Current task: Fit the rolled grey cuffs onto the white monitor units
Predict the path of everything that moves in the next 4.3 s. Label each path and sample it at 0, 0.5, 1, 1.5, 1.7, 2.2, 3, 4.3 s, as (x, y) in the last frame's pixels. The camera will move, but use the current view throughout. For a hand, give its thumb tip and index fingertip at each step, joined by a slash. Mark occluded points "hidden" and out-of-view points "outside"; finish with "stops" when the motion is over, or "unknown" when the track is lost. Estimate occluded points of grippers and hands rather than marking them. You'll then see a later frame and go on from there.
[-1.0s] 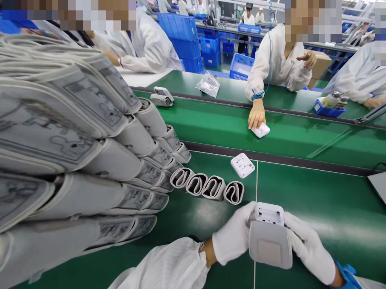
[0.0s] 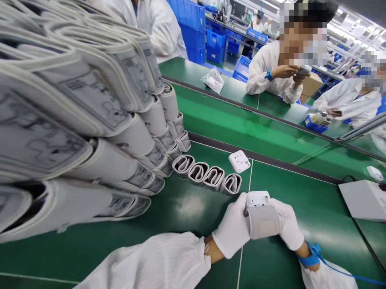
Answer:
white monitor with grey cuff attached: (262, 215) (256, 148) (253, 119) (219, 119) stops
white monitor unit: (239, 161) (239, 161) (239, 161) (244, 161) (253, 165) (220, 217) (213, 209) (232, 214)
rolled grey cuff: (232, 184) (232, 184) (232, 184) (232, 184) (232, 184) (232, 184) (240, 185) (244, 208)
left hand: (261, 208)/(257, 209) (208, 222)/(216, 203) (167, 240)/(179, 220) (172, 243)/(185, 225) (178, 243)/(188, 226) (226, 212)/(228, 203) (221, 216)/(214, 181) (235, 204)/(233, 196)
right hand: (270, 208)/(261, 205) (266, 152)/(267, 146) (248, 131)/(267, 121) (240, 168)/(246, 153) (246, 169)/(254, 157) (214, 260)/(222, 228) (231, 194)/(235, 182) (239, 218)/(242, 190)

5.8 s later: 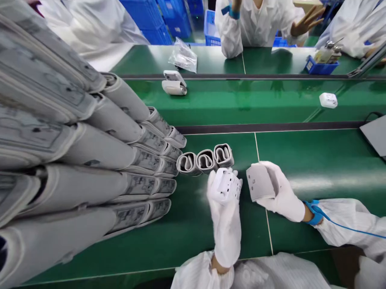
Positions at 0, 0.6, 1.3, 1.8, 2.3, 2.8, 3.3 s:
white monitor unit: (226, 185) (242, 199) (238, 199) (244, 199) (239, 197) (234, 200) (238, 201)
rolled grey cuff: (261, 181) (263, 195) (261, 195) (259, 197) (258, 202) (244, 224) (246, 226)
left hand: (231, 194)/(209, 174) (254, 215)/(225, 184) (256, 219)/(229, 184) (258, 218)/(234, 185) (242, 213)/(236, 179) (250, 212)/(239, 193) (258, 215)/(248, 197)
right hand: (255, 200)/(260, 163) (253, 216)/(262, 168) (251, 216)/(259, 169) (249, 216)/(252, 173) (252, 219)/(247, 178) (252, 210)/(242, 188) (251, 209)/(248, 204)

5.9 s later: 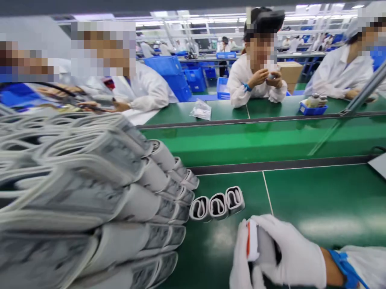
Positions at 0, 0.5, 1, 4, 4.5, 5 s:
white monitor unit: (252, 240) (247, 187) (240, 123) stops
rolled grey cuff: (267, 246) (256, 194) (242, 130) stops
rolled grey cuff: (235, 199) (235, 199) (235, 199) (274, 195) (283, 169) (285, 169)
rolled grey cuff: (218, 206) (218, 206) (218, 206) (218, 206) (218, 206) (265, 208)
rolled grey cuff: (200, 209) (200, 209) (200, 209) hidden hidden (250, 218)

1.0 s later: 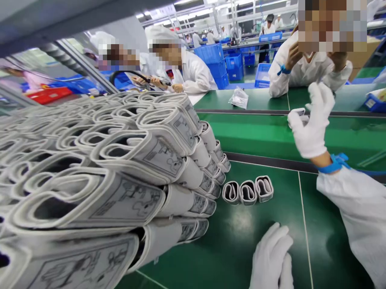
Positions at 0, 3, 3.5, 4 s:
rolled grey cuff: (264, 188) (310, 199) (326, 174) (332, 174)
rolled grey cuff: (248, 192) (248, 192) (248, 192) (296, 209)
rolled grey cuff: (231, 192) hidden hidden (277, 213)
right hand: (286, 122)/(305, 95) (304, 203)/(309, 203) (340, 171)/(337, 167) (290, 225)/(295, 219)

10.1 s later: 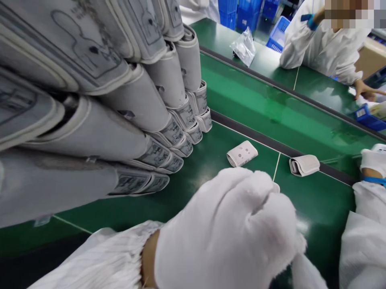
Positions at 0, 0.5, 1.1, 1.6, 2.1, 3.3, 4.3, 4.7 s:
rolled grey cuff: hidden hidden (253, 221) (270, 194) (284, 205) (273, 204) (276, 200) (277, 196)
white monitor unit: hidden outside (246, 199) (240, 193) (240, 206) (248, 207) (238, 204) (241, 203)

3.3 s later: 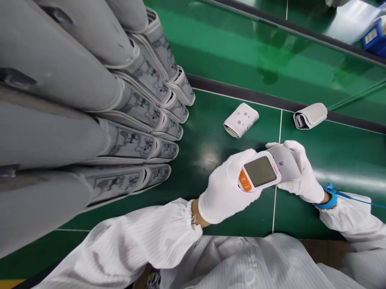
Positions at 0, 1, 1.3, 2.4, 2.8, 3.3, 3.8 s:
rolled grey cuff: (285, 163) (286, 159) (286, 155) (277, 174) (278, 172) (273, 185) (269, 187)
white monitor unit: (259, 172) (248, 171) (250, 170) (252, 172) (253, 171) (256, 178) (248, 189)
left hand: (258, 183)/(253, 155) (260, 193)/(254, 148) (248, 159)/(258, 153) (242, 160)/(262, 154) (267, 171)/(260, 152) (277, 193)/(274, 167) (260, 182)/(259, 173)
right hand: (277, 188)/(286, 146) (280, 183)/(275, 145) (295, 176)/(274, 140) (263, 185)/(277, 150) (262, 191)/(276, 151) (257, 200)/(274, 165) (256, 202)/(270, 167)

